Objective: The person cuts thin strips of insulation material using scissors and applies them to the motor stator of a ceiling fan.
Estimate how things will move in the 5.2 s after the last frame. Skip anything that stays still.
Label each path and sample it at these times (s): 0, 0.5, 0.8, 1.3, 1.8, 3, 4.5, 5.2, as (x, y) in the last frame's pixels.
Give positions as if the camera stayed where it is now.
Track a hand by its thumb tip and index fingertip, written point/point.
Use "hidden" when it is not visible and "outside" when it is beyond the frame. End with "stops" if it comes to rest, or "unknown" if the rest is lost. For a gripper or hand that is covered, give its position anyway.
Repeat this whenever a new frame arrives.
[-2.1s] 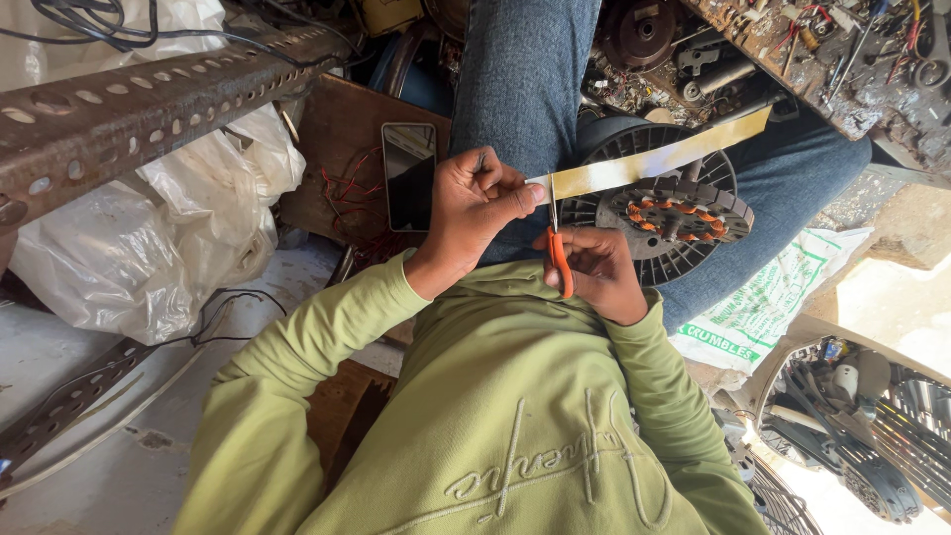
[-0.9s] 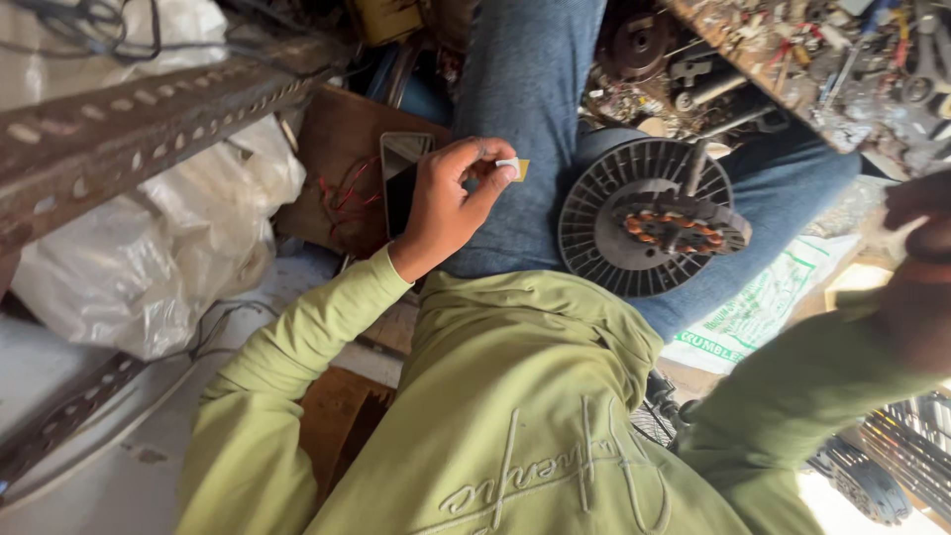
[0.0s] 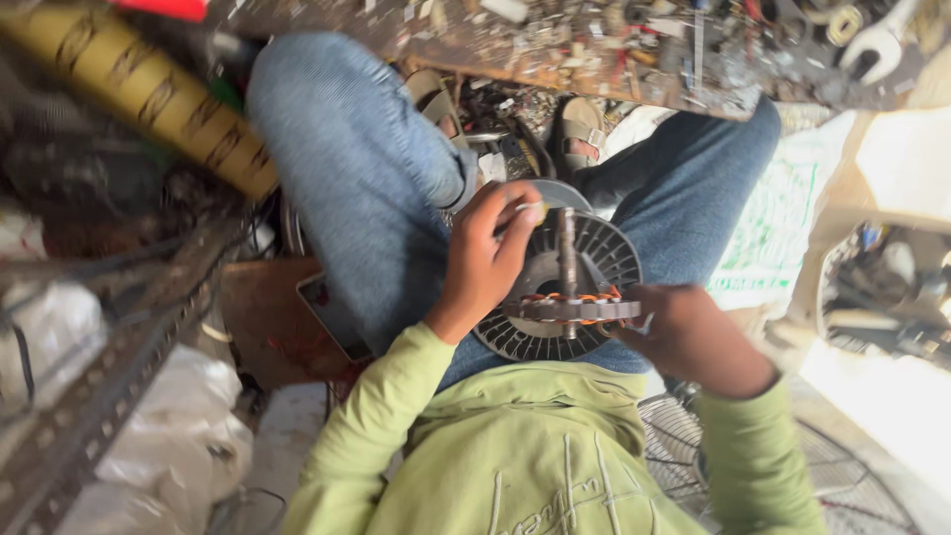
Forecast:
orange-handled scissors: (630, 312) (619, 292) stops
long yellow insulation strip: hidden hidden hidden hidden (645, 201) (746, 300) (658, 399) (656, 395)
small white insulation piece: (525, 208) (526, 217) (522, 206) (525, 204) (499, 232) (577, 384) (568, 415) (569, 412)
small yellow insulation piece: (538, 213) (533, 220) (527, 210) (531, 209) (518, 240) hidden hidden hidden
left hand: (535, 211)/(535, 203) (526, 214)/(526, 211) (519, 205)/(517, 202) (526, 206)/(523, 202) (497, 228)/(495, 218) (573, 384)/(556, 360) (566, 422)/(546, 386) (562, 413)/(543, 378)
right hand: (620, 324)/(622, 299) (554, 140)/(545, 138) (532, 158)/(523, 158) (540, 157)/(523, 157) (711, 250)/(697, 248) (654, 347)/(738, 281) (573, 419)/(587, 418) (576, 424)/(593, 414)

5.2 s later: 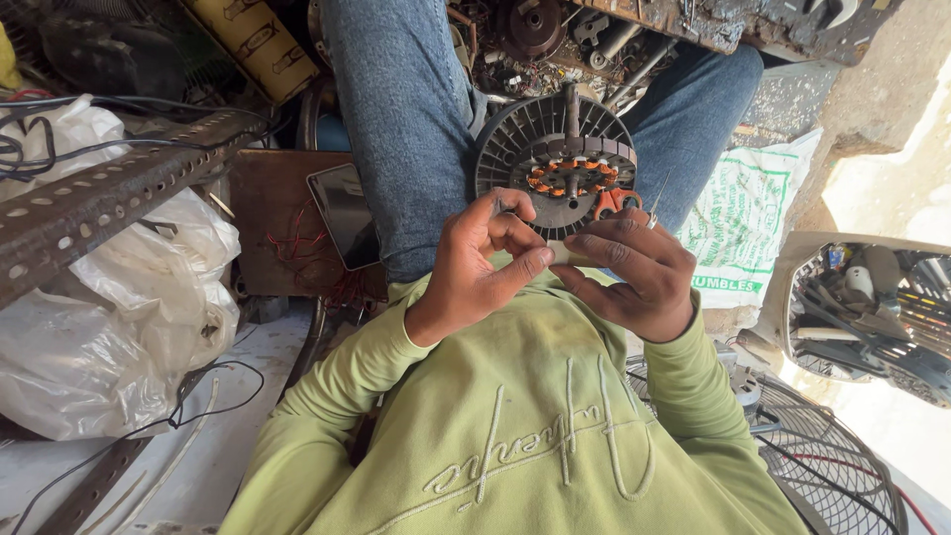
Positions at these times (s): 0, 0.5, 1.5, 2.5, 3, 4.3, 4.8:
orange-handled scissors: (611, 201) (611, 201) (626, 204) (702, 235) (493, 255) (452, 263) (436, 258)
long yellow insulation strip: (639, 230) (635, 220) (536, 131) (495, 132) (475, 145) (438, 170) (440, 158)
small white insulation piece: (553, 253) (546, 252) (439, 220) (424, 212) (424, 213) (394, 227) (384, 228)
left hand: (546, 254)/(533, 215) (553, 263)/(530, 268) (437, 220)/(444, 239) (420, 213)/(429, 232) (421, 211)/(424, 242) (392, 228)/(400, 255) (384, 227)/(390, 256)
right hand: (558, 264)/(577, 238) (552, 271)/(563, 248) (617, 231)/(615, 218) (698, 246)/(691, 198) (497, 295)/(475, 251) (452, 294)/(437, 269) (444, 282)/(422, 264)

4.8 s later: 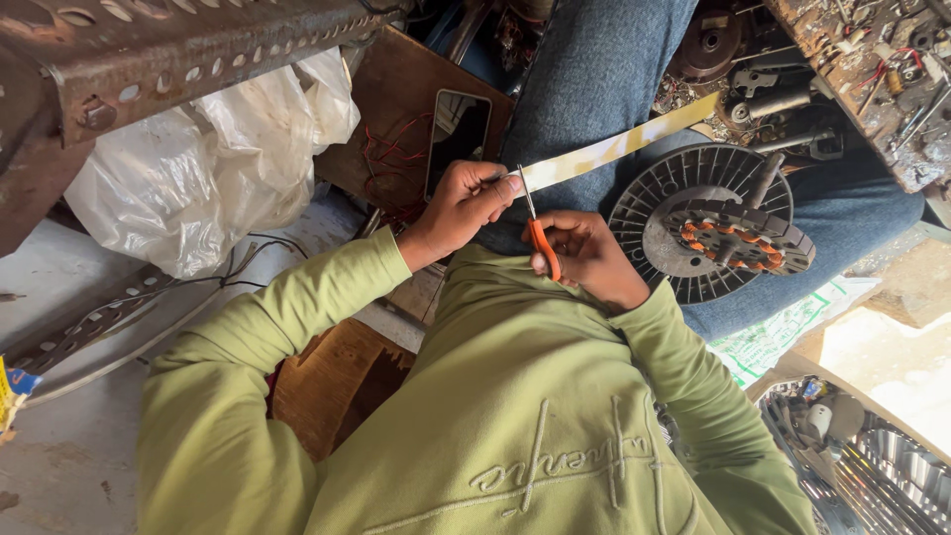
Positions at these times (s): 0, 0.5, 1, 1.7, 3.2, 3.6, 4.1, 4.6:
orange-handled scissors: (538, 233) (526, 225) (539, 259) (544, 225) (552, 211) (547, 178) (577, 189) (531, 213)
long yellow insulation strip: (617, 144) (625, 136) (640, 96) (671, 170) (628, 151) (533, 198) (554, 190) (593, 178)
small white insulation piece: (514, 181) (502, 175) (488, 155) (545, 125) hidden (510, 190) (516, 188) (523, 188)
left hand: (518, 181)/(503, 211) (505, 175)/(515, 190) (490, 150)/(494, 162) (551, 132)/(551, 143) (536, 239)/(526, 238) (520, 197)/(505, 172) (522, 189)/(494, 173) (535, 189)/(509, 178)
right hand: (542, 264)/(526, 234) (524, 253)/(515, 232) (540, 281)/(530, 258) (558, 236)/(558, 207) (559, 228)/(557, 189) (550, 200)/(551, 163) (572, 190)/(574, 166) (538, 223)/(537, 196)

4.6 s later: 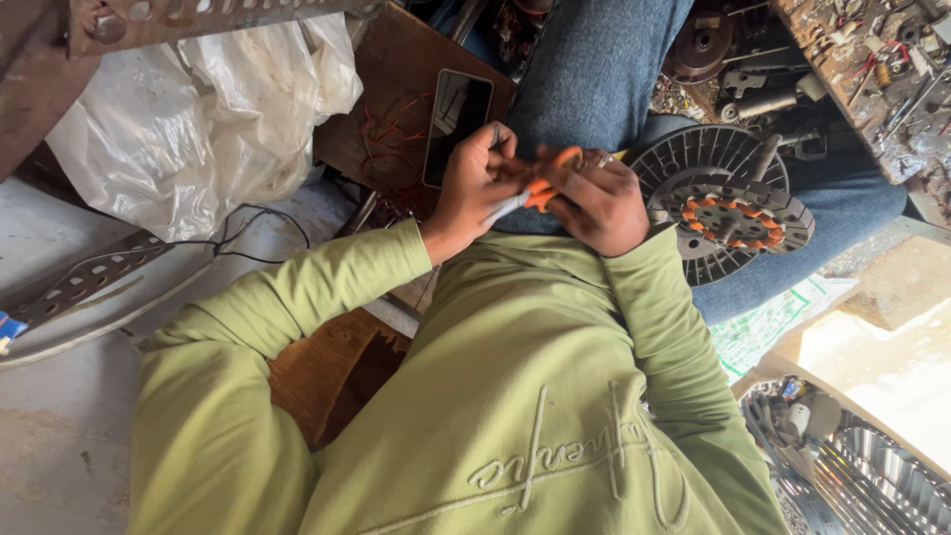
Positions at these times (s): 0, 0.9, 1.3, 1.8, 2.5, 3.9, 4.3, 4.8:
orange-handled scissors: (535, 192) (545, 188) (633, 229) (553, 224) (548, 225) (616, 141) (528, 148) (512, 146)
long yellow insulation strip: (597, 159) (600, 149) (601, 144) (627, 133) (615, 142) (631, 137) (634, 150) (630, 145)
small white insulation piece: (526, 169) (538, 170) (527, 165) (533, 159) (531, 163) (472, 130) (613, 224) (562, 193)
small yellow insulation piece: hidden hidden hidden hidden hidden hidden (583, 238) (665, 216)
left hand: (537, 171)/(512, 159) (536, 172)/(513, 142) (527, 163)/(496, 140) (527, 159)/(488, 133) (526, 162)/(487, 137) (466, 131)/(434, 118) (603, 220)/(612, 206) (704, 226)/(715, 213)
right hand: (541, 204)/(542, 173) (538, 196)/(551, 164) (605, 253)/(615, 227) (546, 249)/(529, 239) (541, 252)/(528, 237) (597, 161)/(604, 152) (539, 160)/(539, 128) (525, 150)/(534, 136)

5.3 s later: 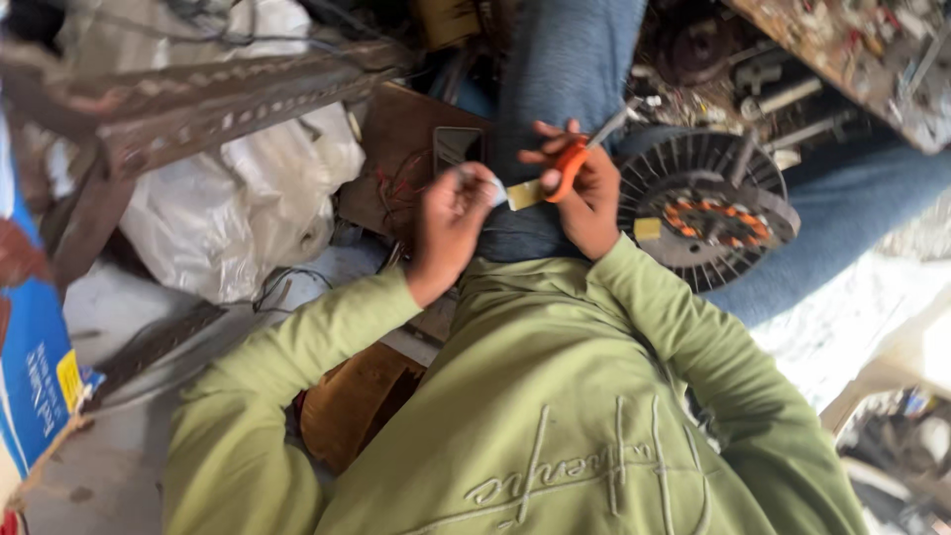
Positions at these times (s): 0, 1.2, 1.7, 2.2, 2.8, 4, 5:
orange-handled scissors: (574, 158) (518, 209) (519, 207) (520, 207) (525, 204) (523, 242) (510, 238)
long yellow insulation strip: (532, 192) (584, 169) (583, 167) (589, 168) (540, 183) (584, 155) (558, 155)
left hand: (492, 185)/(490, 173) (511, 198)/(487, 170) (502, 200)/(484, 165) (505, 202)/(486, 167) (506, 194)/(488, 162) (490, 185)/(463, 159) (476, 185)/(449, 167)
right hand: (548, 173)/(551, 145) (519, 219)/(511, 190) (514, 212)/(512, 190) (511, 215)/(514, 189) (518, 213)/(525, 179) (511, 271)/(501, 254) (503, 262)/(497, 261)

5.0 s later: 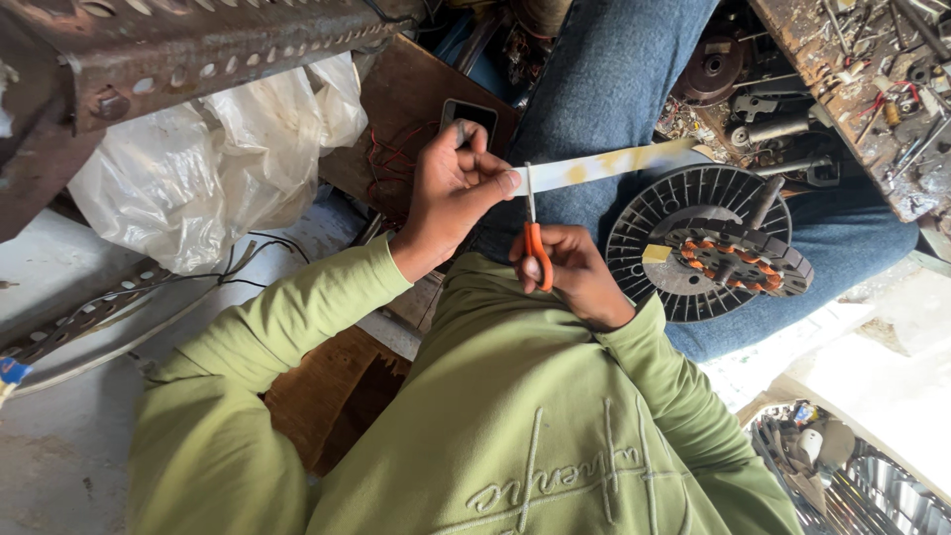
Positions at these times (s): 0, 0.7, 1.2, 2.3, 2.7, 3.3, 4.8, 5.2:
orange-handled scissors: (533, 239) (580, 177) (525, 182) (558, 199) (530, 229) (552, 222) (591, 245) (534, 250)
long yellow insulation strip: (609, 163) (643, 162) (651, 146) (581, 182) (597, 199) (606, 194) (598, 182) (623, 171)
small white insulation piece: (519, 180) (513, 165) hidden (489, 189) (518, 205) (527, 204) (519, 192) (517, 189)
small yellow insulation piece: hidden (518, 186) (713, 249) (647, 268) stops
left hand: (512, 177)/(486, 150) (504, 167)/(497, 144) (720, 257)/(716, 249) (495, 189)/(487, 173) (518, 209)/(503, 163) (523, 206)/(507, 160) (518, 192)/(498, 153) (511, 187)/(482, 157)
right hand: (524, 264)/(514, 260) (588, 186)/(589, 155) (548, 196)/(550, 159) (551, 201)/(558, 173) (516, 228)/(525, 201) (530, 224)/(546, 195) (556, 248)/(583, 209) (525, 277)/(510, 257)

